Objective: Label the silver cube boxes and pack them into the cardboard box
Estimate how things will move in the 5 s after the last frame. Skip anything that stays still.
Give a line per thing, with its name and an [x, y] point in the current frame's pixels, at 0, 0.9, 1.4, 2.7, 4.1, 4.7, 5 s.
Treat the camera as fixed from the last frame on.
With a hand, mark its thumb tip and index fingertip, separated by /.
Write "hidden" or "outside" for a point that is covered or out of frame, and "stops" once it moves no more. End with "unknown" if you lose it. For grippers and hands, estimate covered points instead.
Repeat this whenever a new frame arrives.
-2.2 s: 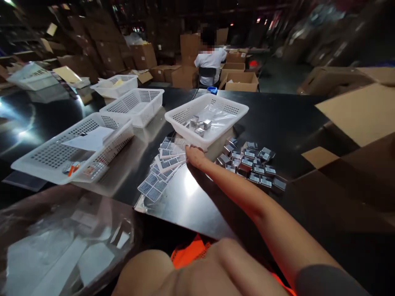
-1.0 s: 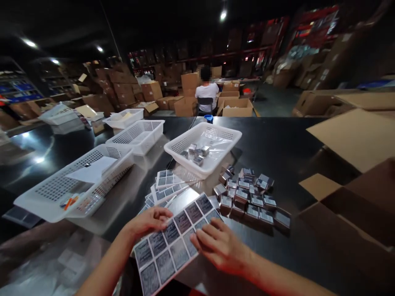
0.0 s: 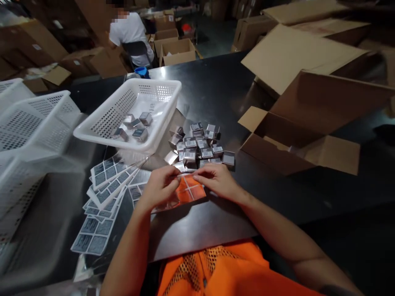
label sheet: [179, 191] [153, 199] [175, 214] stops
silver cube box: hidden hidden [190, 173] [197, 182] [177, 161] [194, 186] [196, 188]
square printed label: hidden [205, 136] [212, 175] [197, 185] [177, 159] hidden hidden
square printed label: hidden hidden hidden hidden [180, 227] [203, 194] [199, 192]
left hand: [179, 176]/[179, 181] [171, 174]/[171, 184] [192, 184]/[186, 164] [191, 187]/[191, 172] [183, 169]/[172, 158] [199, 201]/[184, 174] [196, 198]/[187, 176]
right hand: [194, 176]/[191, 177] [191, 160]/[191, 139] [201, 195]/[212, 183] [200, 181]/[212, 165] [188, 235]/[180, 240] [208, 189]/[218, 158] [203, 186]/[216, 159]

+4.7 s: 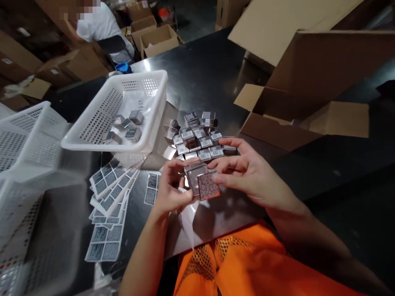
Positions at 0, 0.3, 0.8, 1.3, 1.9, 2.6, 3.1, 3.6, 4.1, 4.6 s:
label sheet: [179, 206] [179, 206] [179, 206] [179, 206] [179, 206] [179, 206] [170, 201] [178, 194] [174, 199] [185, 204]
silver cube box: [197, 178] [201, 180] [201, 180] [201, 179] [223, 199] [312, 120] hidden hidden hidden hidden
square printed label: [209, 185] [204, 184] [204, 184] [204, 182] [225, 206] hidden hidden hidden hidden hidden
left hand: [205, 193]/[186, 168] [202, 191]/[189, 169] [204, 191]/[190, 170] [201, 189]/[190, 170] [213, 206]/[212, 182] [195, 180]/[200, 171] [181, 170]/[180, 179] [188, 175]/[184, 180] [183, 166]/[179, 184] [175, 159]/[179, 166]
right hand: [213, 179]/[218, 144] [207, 177]/[216, 146] [207, 178]/[217, 147] [205, 177]/[218, 147] [235, 219]/[209, 165] [301, 111]/[302, 107] [227, 158]/[221, 141] [200, 171]/[194, 156] [196, 184]/[194, 185] [188, 140]/[181, 103]

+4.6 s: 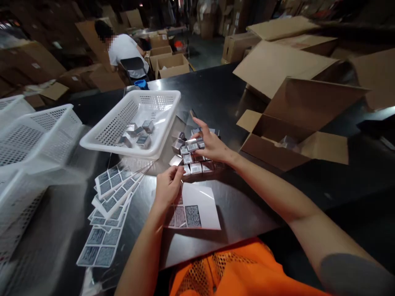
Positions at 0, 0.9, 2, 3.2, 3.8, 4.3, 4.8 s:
label sheet: [188, 210] [204, 227] stops
silver cube box: [199, 154] [206, 182] [206, 184] [181, 164] [202, 187] stops
square printed label: [193, 114] [206, 184] [205, 183] [181, 163] hidden hidden hidden
left hand: [182, 166]/[184, 174] [200, 188]/[200, 170] [200, 187]/[200, 171] [189, 172]/[178, 160] [201, 193]/[200, 173] [198, 195]/[199, 172] [201, 194]/[200, 172]
right hand: [195, 151]/[193, 120] [206, 179]/[216, 155] [204, 175]/[217, 155] unknown

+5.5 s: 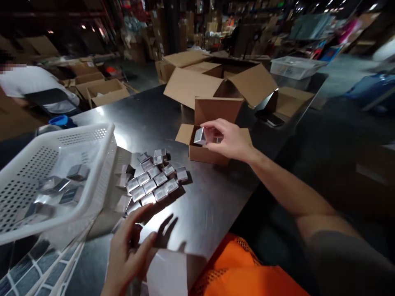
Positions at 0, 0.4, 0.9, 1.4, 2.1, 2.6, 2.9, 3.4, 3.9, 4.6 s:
label sheet: [164, 274] [164, 274] [164, 244] [147, 245] [136, 254] [165, 273] stops
silver cube box: [201, 136] [212, 146] hidden hidden hidden hidden hidden hidden hidden hidden
silver cube box: [181, 174] [181, 174] [181, 174] [181, 174] [181, 174] [184, 169] [155, 194] [157, 206] [146, 212] [158, 211]
square printed label: hidden hidden hidden hidden [152, 263] [151, 199] [150, 170] [146, 171] [151, 170] [148, 181]
right hand: [205, 147]/[198, 131] [214, 154]/[210, 152] [181, 179]/[171, 163] [161, 225]/[153, 219] [160, 244]/[156, 246] [181, 180]/[178, 151] [151, 214]/[158, 171] [150, 230]/[152, 176] [155, 230]/[158, 175] [151, 193]/[153, 183]

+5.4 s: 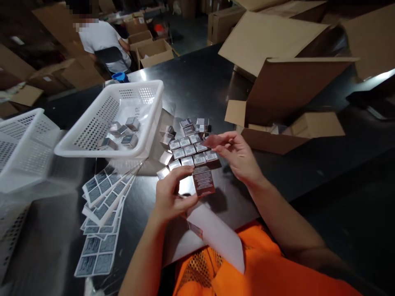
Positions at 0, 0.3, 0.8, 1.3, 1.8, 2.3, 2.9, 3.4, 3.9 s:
label sheet: [211, 233] [211, 233] [211, 233] [211, 233] [211, 233] [189, 197] [184, 199] [202, 224] [202, 224]
silver cube box: [203, 181] [204, 178] [204, 178] [204, 178] [203, 177] [179, 162] [174, 163] [179, 162] [199, 185]
square printed label: [209, 142] [210, 179] [205, 179] [204, 179] [203, 178] [179, 160] hidden hidden hidden
square printed label: hidden hidden hidden hidden hidden hidden hidden [240, 224] [205, 190]
left hand: [196, 189]/[194, 171] [198, 187]/[196, 169] [198, 186]/[196, 169] [198, 186]/[196, 169] [198, 186]/[196, 169] [182, 170]/[169, 158] [176, 168]/[165, 161] [180, 174]/[169, 156] [194, 196]/[189, 175]
right hand: [213, 147]/[219, 141] [214, 171]/[217, 155] [206, 176]/[214, 151] [206, 176]/[214, 151] [203, 174]/[216, 148] [197, 207]/[193, 195] [201, 200]/[193, 203] [250, 221]/[252, 219] [208, 182]/[217, 157]

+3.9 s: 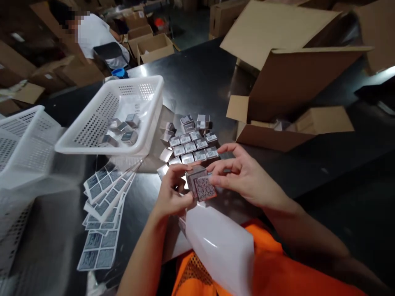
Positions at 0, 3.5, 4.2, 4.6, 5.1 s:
label sheet: [216, 245] hidden [181, 174] [167, 178] [184, 185]
right hand: [208, 179]/[218, 154] [245, 149]/[230, 138] [186, 157]/[182, 158] [176, 176]/[193, 149] [193, 175]/[193, 159]

